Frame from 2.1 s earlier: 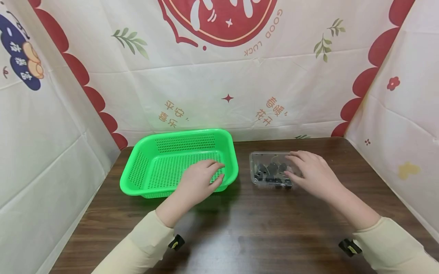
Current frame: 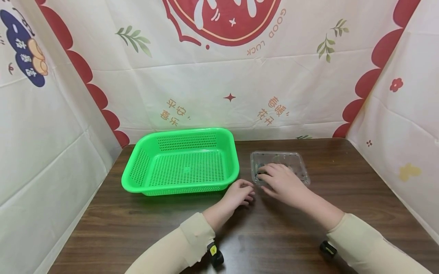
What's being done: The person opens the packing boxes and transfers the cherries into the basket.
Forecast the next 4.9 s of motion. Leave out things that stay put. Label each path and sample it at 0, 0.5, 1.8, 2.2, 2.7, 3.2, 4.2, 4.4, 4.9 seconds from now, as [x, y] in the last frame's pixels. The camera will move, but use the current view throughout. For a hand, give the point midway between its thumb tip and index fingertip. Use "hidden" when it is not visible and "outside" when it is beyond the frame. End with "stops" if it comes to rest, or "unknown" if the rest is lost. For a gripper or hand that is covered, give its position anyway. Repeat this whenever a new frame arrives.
left hand: [260, 188] [261, 184] [264, 181] [266, 181] [264, 180] [263, 179] [266, 179] [265, 178] [261, 177]
right hand: [266, 182] [266, 181] [267, 181] [267, 179] [268, 180] [268, 180] [268, 178] [267, 176] [279, 175]

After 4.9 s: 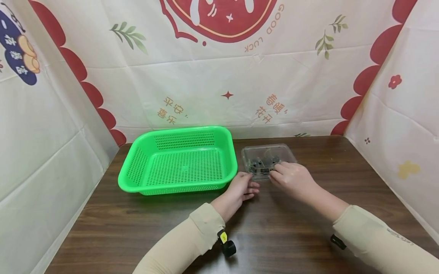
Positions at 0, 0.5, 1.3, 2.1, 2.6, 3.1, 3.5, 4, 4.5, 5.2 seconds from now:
left hand: [260, 176] [258, 177] [257, 177] [258, 175] [259, 173] [267, 176] [273, 176] [277, 176] [285, 177] [289, 179]
right hand: [277, 174] [292, 172] [305, 172] [303, 172] [303, 174] [301, 175] [298, 175] [298, 177] stops

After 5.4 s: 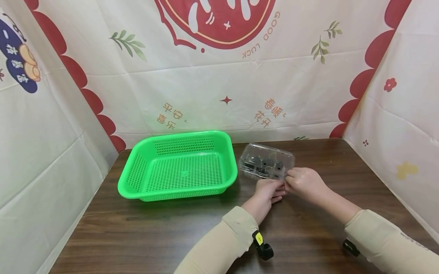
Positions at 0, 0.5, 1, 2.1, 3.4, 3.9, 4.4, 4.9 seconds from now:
left hand: [292, 182] [290, 181] [289, 181] [292, 182] [261, 176] [257, 175] [258, 175] [259, 172]
right hand: [296, 181] [292, 181] [293, 179] [296, 177] [304, 163] [306, 159] [304, 152] [304, 144]

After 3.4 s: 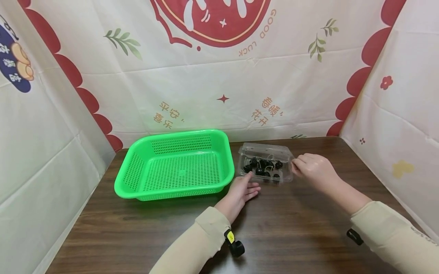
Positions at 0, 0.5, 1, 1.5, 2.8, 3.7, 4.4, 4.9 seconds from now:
clear plastic clamshell box: [265, 163] [266, 162] [267, 160] [266, 156] [266, 151] [267, 150] [267, 152] [266, 153]
left hand: [258, 174] [254, 174] [255, 173] [256, 171] [257, 165] [258, 165] [260, 171] [260, 177]
right hand: [301, 162] [302, 158] [301, 151] [301, 143] [297, 132] [292, 135] [289, 141] [287, 146]

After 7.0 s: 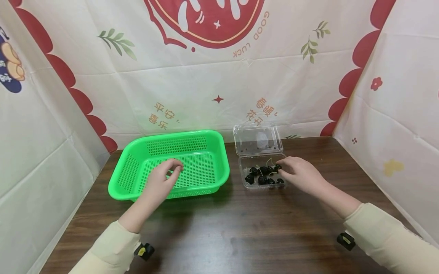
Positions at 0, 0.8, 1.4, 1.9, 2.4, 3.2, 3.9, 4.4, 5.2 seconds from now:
green plastic basket: [170, 166] [170, 166] [170, 166] [170, 166] [172, 166] [177, 165] [184, 164] stops
pair of dark cherries with stems: hidden hidden hidden hidden hidden [269, 177] [269, 175] [266, 171] [264, 164]
left hand: [190, 168] [148, 166] [133, 168] [132, 167] [128, 165] [133, 162] [140, 160] stops
right hand: [284, 167] [286, 172] [283, 174] [282, 175] [281, 175] [281, 174] [280, 171] [279, 164] [272, 155]

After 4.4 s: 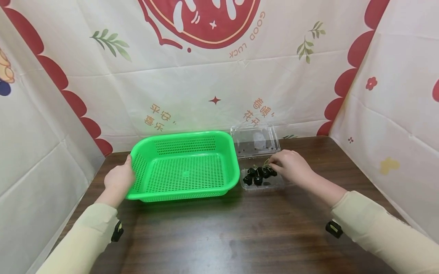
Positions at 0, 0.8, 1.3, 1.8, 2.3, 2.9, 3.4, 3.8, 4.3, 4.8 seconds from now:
pair of dark cherries with stems: [264, 172] [262, 164] [256, 155] [243, 154] [235, 151] [223, 153] [218, 155] [216, 156] [215, 158] [213, 159]
right hand: [277, 165] [270, 156] [264, 146] [251, 145] [242, 142] [231, 144] [226, 146] [224, 147] [223, 149] [221, 149]

